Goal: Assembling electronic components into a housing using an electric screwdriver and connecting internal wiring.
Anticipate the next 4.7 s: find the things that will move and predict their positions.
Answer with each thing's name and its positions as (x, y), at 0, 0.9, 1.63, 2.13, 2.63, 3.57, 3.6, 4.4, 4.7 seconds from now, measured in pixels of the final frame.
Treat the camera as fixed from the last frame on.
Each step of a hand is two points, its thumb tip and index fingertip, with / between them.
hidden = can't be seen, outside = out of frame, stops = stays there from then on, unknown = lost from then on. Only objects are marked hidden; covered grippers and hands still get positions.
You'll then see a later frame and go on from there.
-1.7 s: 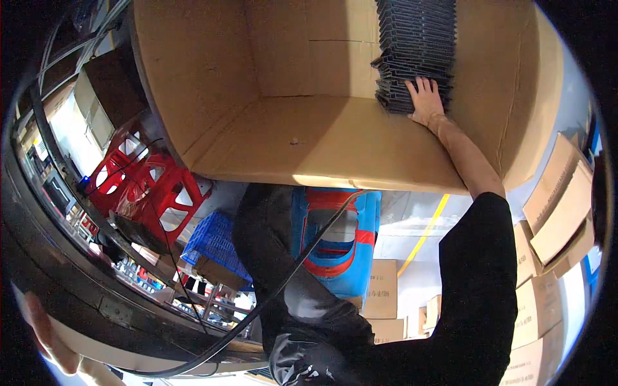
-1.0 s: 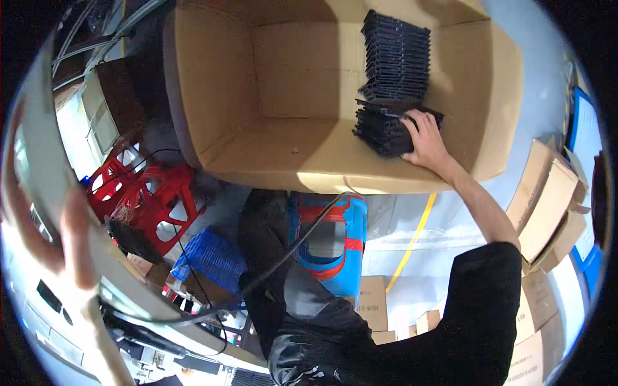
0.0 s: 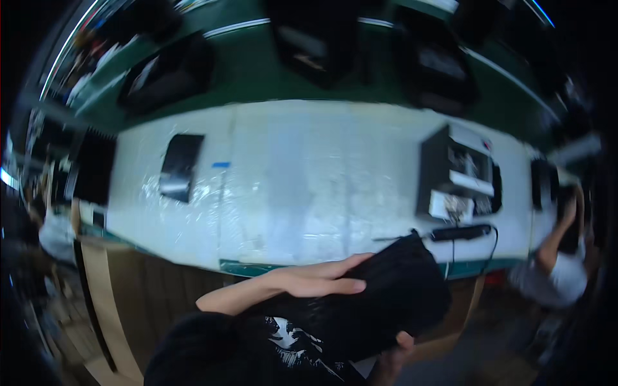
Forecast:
stack of black plastic panels: (386, 294) (165, 164) stops
left hand: (364, 283)/(374, 253) (150, 164)/(156, 148) (135, 173)/(150, 167) (134, 194)/(143, 184) (162, 222)/(158, 211) (162, 233)/(159, 223) (161, 234)/(159, 226) (224, 183)/(231, 167) (219, 184)/(231, 166)
right hand: (402, 326)/(408, 303) (169, 140)/(185, 155) (308, 179)/(307, 180) (297, 184)/(298, 184) (293, 183)/(296, 182) (305, 187)/(311, 187) (304, 188)/(311, 187) (304, 155)/(309, 155) (304, 158)/(309, 159)

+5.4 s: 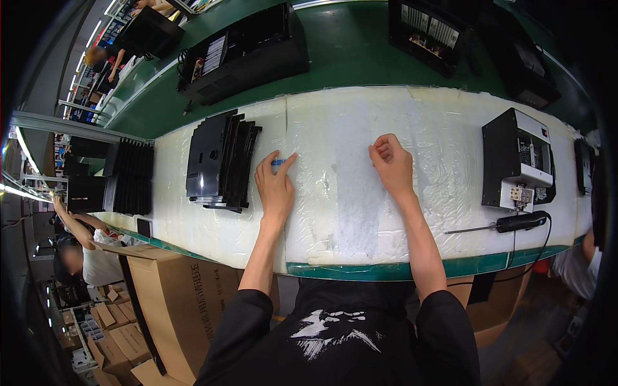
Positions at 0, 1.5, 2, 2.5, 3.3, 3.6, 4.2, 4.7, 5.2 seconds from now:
left hand: (281, 176)/(295, 156) (279, 178)/(283, 178) (279, 179)/(290, 163) (282, 172)/(297, 151) (288, 158)/(299, 148) stops

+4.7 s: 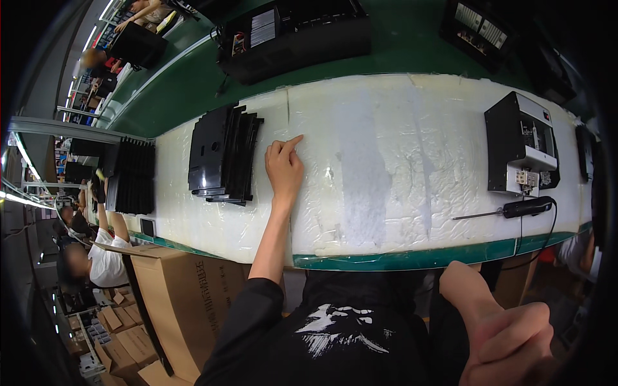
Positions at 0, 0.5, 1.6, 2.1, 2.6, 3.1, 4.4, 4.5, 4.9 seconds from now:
black housing with heat sinks: (295, 38) (295, 38) (295, 38) (295, 38) (295, 38) (295, 38) (295, 38) (295, 38) outside
left hand: (290, 152)/(301, 138) (289, 151)/(299, 138) (284, 153)/(295, 140) (292, 152)/(302, 139) (290, 148)/(300, 136) (287, 154)/(298, 139) (303, 67)/(300, 51) (289, 51)/(284, 34) (275, 32)/(290, 20)
right hand: outside outside outside outside/(484, 378) (397, 127)/(405, 150) (389, 132)/(394, 149) (381, 140)/(390, 157) (379, 140)/(389, 157) (385, 135)/(390, 150)

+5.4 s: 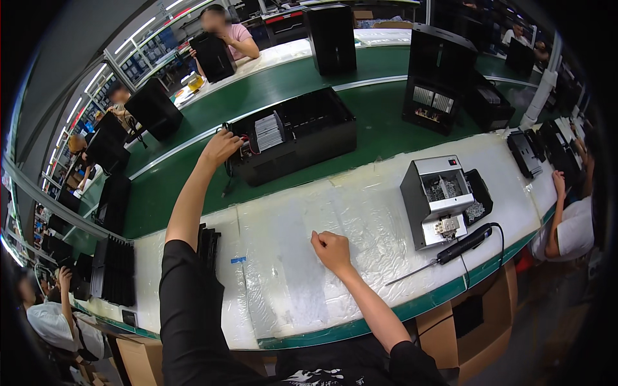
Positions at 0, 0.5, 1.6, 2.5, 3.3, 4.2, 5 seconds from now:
black housing with heat sinks: (292, 135) (312, 142) (309, 273) (299, 271) stops
black power cord: (226, 130) (220, 130) (258, 347) (307, 336) (360, 309) (343, 338) (347, 334)
left hand: (231, 146)/(236, 144) (258, 153)/(264, 148) (253, 366)/(245, 345) (290, 237)/(299, 217) (339, 315)/(341, 307) (327, 341)/(325, 333) (317, 341)/(325, 333)
right hand: (314, 234)/(320, 246) (331, 221)/(331, 219) (398, 270)/(386, 261) (320, 308)/(297, 251) (415, 340)/(410, 329) (343, 352)/(358, 355) (346, 341)/(371, 350)

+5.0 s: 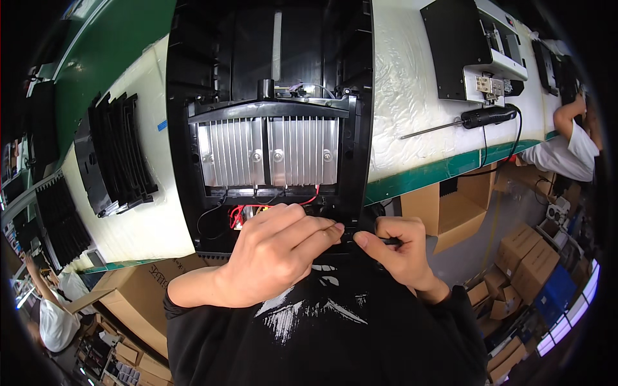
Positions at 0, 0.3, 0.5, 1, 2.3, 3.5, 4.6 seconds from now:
black housing with heat sinks: (270, 124) (270, 124) (270, 124) (270, 124) (270, 124) hidden (294, 124)
black power cord: (372, 239) (370, 241) (371, 243) (356, 229) (406, 224) stops
black plastic panel: hidden hidden hidden hidden (69, 133) (279, 49) (277, 90)
left hand: (317, 243)/(331, 231) (321, 244)/(338, 228) (325, 247)/(339, 227) (314, 232)/(326, 226) (82, 152)/(36, 145) unknown
right hand: (359, 236)/(393, 249) (361, 237)/(395, 249) (358, 247)/(390, 248) (356, 231)/(370, 227) (424, 217)/(438, 138) (389, 68)/(375, 11) (329, 84)/(299, 68)

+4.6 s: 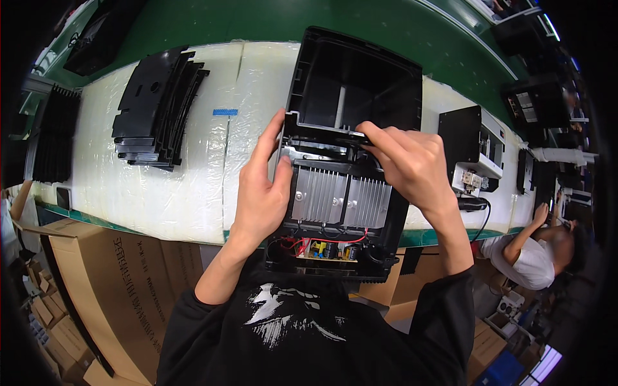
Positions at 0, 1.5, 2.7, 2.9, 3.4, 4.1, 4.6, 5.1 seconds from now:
black housing with heat sinks: (346, 162) (350, 162) (326, 171) (323, 168) (369, 151) (366, 156) stops
black plastic panel: (333, 135) (368, 152) (368, 121) stops
black electric screwdriver: (470, 204) (456, 205) (530, 263) (530, 252) (533, 171) (497, 332) (473, 307) (469, 302)
left hand: (286, 157)/(280, 114) (355, 154)/(363, 141) (262, 248)/(254, 178) (252, 247)/(260, 206) (299, 200)/(305, 190) (298, 200)/(306, 191) (299, 201)/(307, 190) (298, 203)/(299, 197)
right hand: (375, 146)/(367, 128) (466, 193)/(473, 214) (539, 306)/(541, 256) (543, 287)/(539, 240) (553, 153)/(545, 152) (515, 385)/(517, 358) (471, 372)/(544, 300) (465, 308)/(478, 287)

